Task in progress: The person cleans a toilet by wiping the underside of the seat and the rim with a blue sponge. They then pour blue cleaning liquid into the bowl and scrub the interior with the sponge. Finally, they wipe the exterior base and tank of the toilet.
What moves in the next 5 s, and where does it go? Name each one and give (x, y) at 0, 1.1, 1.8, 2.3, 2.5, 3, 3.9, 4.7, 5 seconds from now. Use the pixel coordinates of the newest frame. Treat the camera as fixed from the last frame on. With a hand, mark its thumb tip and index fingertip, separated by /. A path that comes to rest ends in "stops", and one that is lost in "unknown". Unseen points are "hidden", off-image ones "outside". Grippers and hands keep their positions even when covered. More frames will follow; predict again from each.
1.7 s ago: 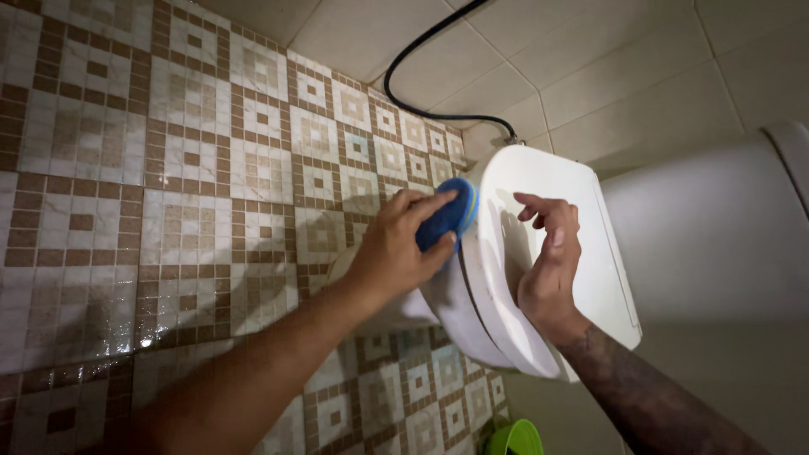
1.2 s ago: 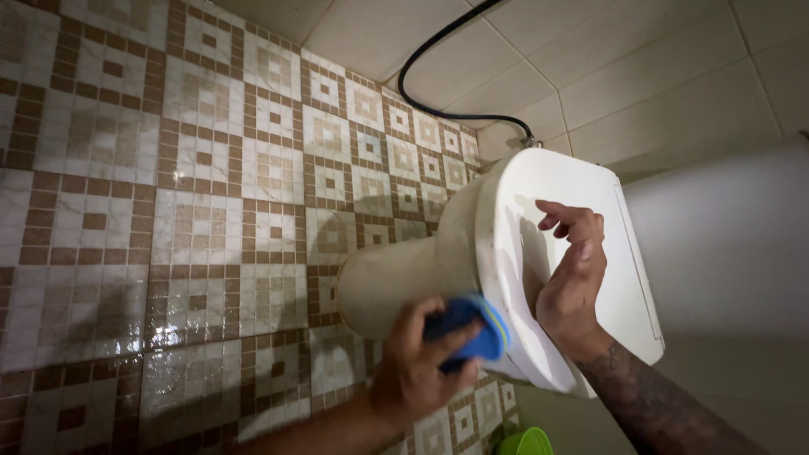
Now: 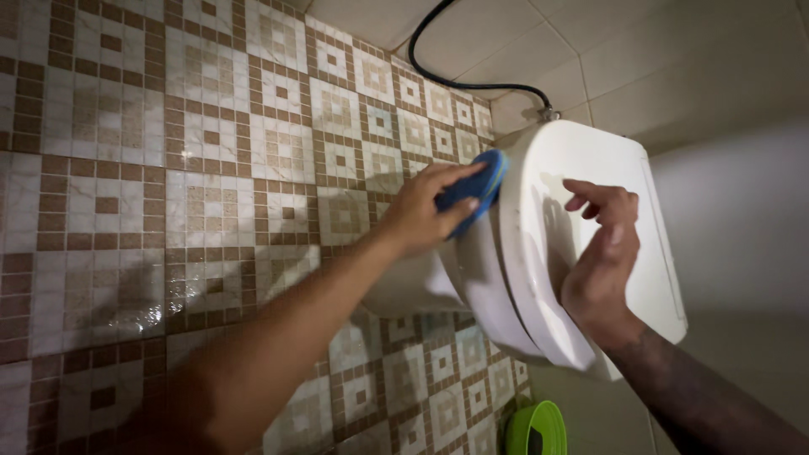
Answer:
blue and yellow sponge: (474, 192) (514, 153) (503, 156) (455, 212) (434, 234) (387, 252) (454, 277) (382, 288) (432, 264)
left hand: (477, 206)/(481, 170) (514, 158)/(532, 137) (499, 163)/(513, 142) (449, 221)/(450, 190) (439, 253)/(435, 214) (381, 267)/(372, 246) (456, 291)/(445, 258) (390, 290)/(372, 269) (423, 278)/(417, 256)
right hand: (615, 223)/(569, 191) (587, 229)/(569, 211) (573, 218)/(565, 202) (575, 208)/(561, 195) (559, 200)/(553, 179) (376, 302)/(380, 282) (417, 408)/(423, 401) (389, 390)/(396, 385) (402, 409)/(411, 403)

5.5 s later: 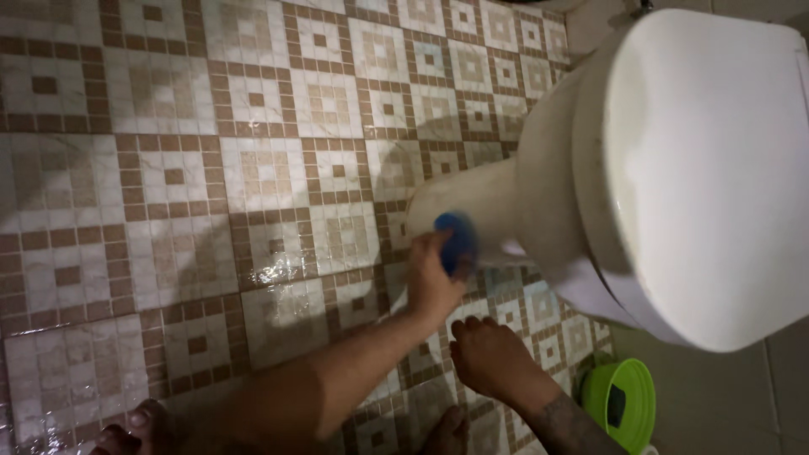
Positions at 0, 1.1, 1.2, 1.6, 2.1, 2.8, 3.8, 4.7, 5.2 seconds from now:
blue and yellow sponge: (455, 244) (468, 191) (455, 178) (448, 227) (474, 142) (518, 3) (532, 2) (538, 46) (488, 132)
left hand: (461, 255)/(442, 229) (472, 208)/(471, 178) (451, 194)/(452, 170) (450, 238)/(444, 209) (482, 143)/(470, 129) outside outside (548, 31)/(540, 35) (506, 121)/(497, 133)
right hand: (456, 344)/(464, 336) (462, 342)/(457, 322) (463, 341)/(457, 319) (448, 358)/(447, 331) (454, 371)/(448, 347) (716, 27)/(723, 17) outside outside outside

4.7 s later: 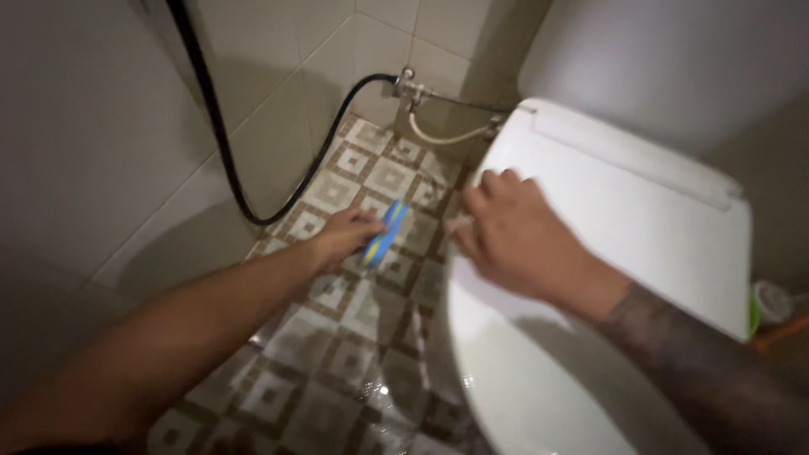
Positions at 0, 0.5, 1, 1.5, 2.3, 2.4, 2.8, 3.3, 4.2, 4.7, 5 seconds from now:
blue and yellow sponge: (387, 233) (425, 298) (450, 329) (443, 371) (455, 326) (453, 312) (461, 320) (448, 330) (427, 344) (430, 336) (456, 239)
left hand: (382, 222)/(378, 221) (427, 284)/(428, 282) (452, 340)/(448, 315) (449, 363)/(446, 341) (449, 331)/(449, 319) (452, 322)/(452, 301) (459, 327)/(459, 304) (447, 326)/(446, 300) (431, 377)/(429, 350) (428, 355)/(431, 351) (454, 257)/(461, 233)
right hand: (455, 222)/(473, 203) (342, 384)/(352, 376) (390, 421)/(395, 398) (408, 443)/(410, 419) (377, 404)/(378, 390) (382, 387)/(381, 376) (395, 422)/(395, 406) outside outside/(418, 431) outside (413, 444)/(419, 430)

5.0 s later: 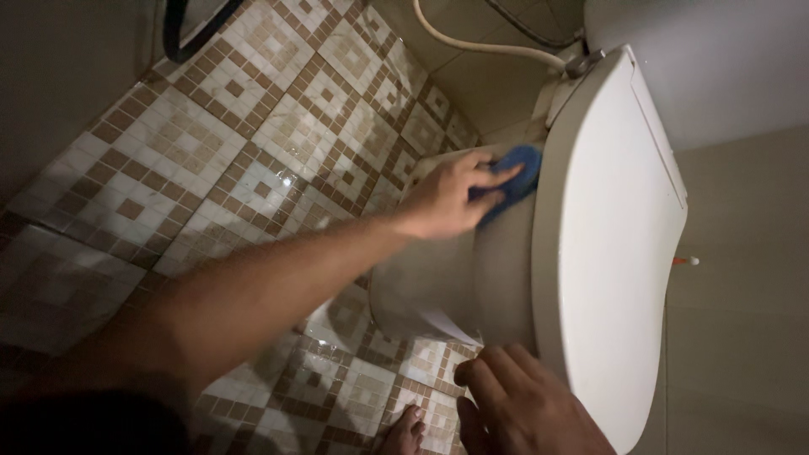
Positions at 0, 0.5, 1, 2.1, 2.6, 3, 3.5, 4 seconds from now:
blue and yellow sponge: (509, 181) (522, 145) (517, 154) (519, 134) (532, 151) (538, 139) (536, 135) (532, 145)
left hand: (500, 200)/(518, 175) (516, 157)/(524, 138) (511, 164)/(531, 140) (519, 150)/(526, 123) (533, 151)/(547, 125) (540, 134)/(550, 116) (543, 129)/(553, 113) (536, 142)/(545, 126)
right hand: (462, 402)/(467, 387) (505, 333)/(506, 320) (658, 105)/(664, 124) (629, 84)/(629, 90) (623, 72)/(623, 80) (624, 76)/(623, 77) (623, 69)/(622, 74) (622, 69)/(620, 72)

